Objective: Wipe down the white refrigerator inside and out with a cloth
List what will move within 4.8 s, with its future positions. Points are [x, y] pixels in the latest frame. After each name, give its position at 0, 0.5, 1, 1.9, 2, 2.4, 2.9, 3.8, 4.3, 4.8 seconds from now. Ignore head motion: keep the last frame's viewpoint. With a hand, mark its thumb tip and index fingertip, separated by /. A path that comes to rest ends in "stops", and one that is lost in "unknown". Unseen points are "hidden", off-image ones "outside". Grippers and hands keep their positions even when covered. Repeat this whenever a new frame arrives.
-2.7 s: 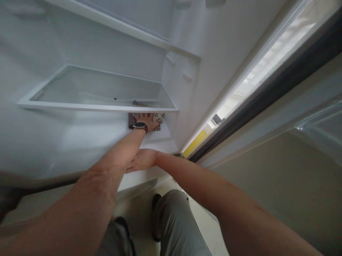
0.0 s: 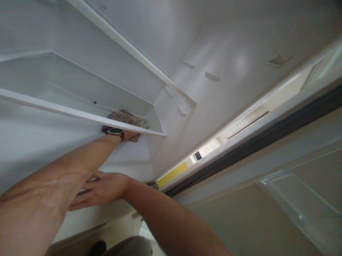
brown and beige patterned cloth: hidden hidden [58, 117] [54, 133] [53, 134] [53, 133] [51, 134] [52, 135] [52, 134] [81, 142]
right hand: [89, 195]/[72, 208] [82, 197]/[68, 207] [78, 203]/[70, 206] [77, 202]/[66, 206] [77, 202]/[67, 206] [76, 202]/[67, 205] [75, 203]/[67, 205] [77, 203]/[69, 205] [75, 203]/[67, 206] [78, 204]/[69, 205]

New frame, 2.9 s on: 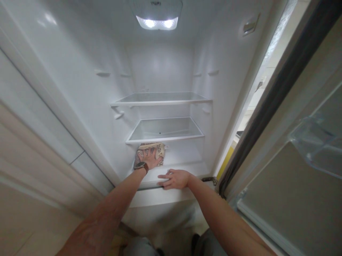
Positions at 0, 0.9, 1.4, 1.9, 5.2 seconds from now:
brown and beige patterned cloth: [150, 154] [150, 154] [150, 154] [161, 155] hidden
left hand: [162, 156]/[156, 149] [162, 156]/[156, 148] [162, 156]/[156, 148] [172, 159]/[166, 151] unknown

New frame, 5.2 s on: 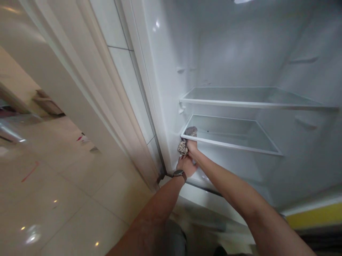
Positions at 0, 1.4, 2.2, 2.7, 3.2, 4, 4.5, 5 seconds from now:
brown and beige patterned cloth: hidden [235, 132] [241, 135] [245, 137] [245, 140] [244, 146] [230, 140] [258, 152]

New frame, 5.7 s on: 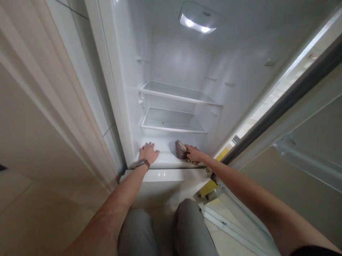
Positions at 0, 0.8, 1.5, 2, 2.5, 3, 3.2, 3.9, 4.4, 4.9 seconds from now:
brown and beige patterned cloth: [185, 152] [174, 149] stops

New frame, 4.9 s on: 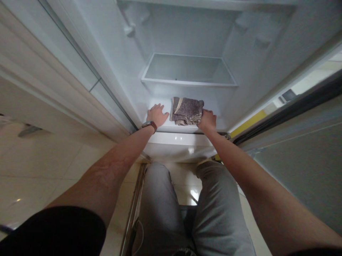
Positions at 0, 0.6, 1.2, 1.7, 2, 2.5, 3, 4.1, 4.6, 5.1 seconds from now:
brown and beige patterned cloth: [187, 112] [187, 112] [187, 112] [187, 111] [189, 111] [187, 108] [212, 107] hidden [216, 104] [197, 95]
left hand: [167, 113]/[164, 106] [166, 113]/[163, 106] [165, 113]/[163, 106] [164, 113]/[163, 104] [183, 121]/[186, 107] [186, 113]/[189, 107] [218, 105]/[217, 100] unknown
right hand: [200, 118]/[200, 114] [204, 129]/[201, 122] [173, 159]/[170, 161] [194, 119]/[195, 112] [198, 118]/[196, 114] [201, 123]/[199, 123] [205, 123]/[202, 125] [203, 124]/[200, 125] [206, 123]/[203, 125] [201, 125]/[199, 125]

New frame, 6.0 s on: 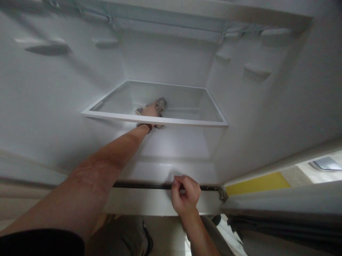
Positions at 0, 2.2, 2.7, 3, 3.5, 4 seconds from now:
brown and beige patterned cloth: [153, 113] [117, 155] outside hidden hidden hidden
left hand: [161, 112]/[156, 104] [119, 165]/[125, 166] unknown
right hand: [178, 180]/[173, 183] [173, 183]/[172, 184] outside unknown

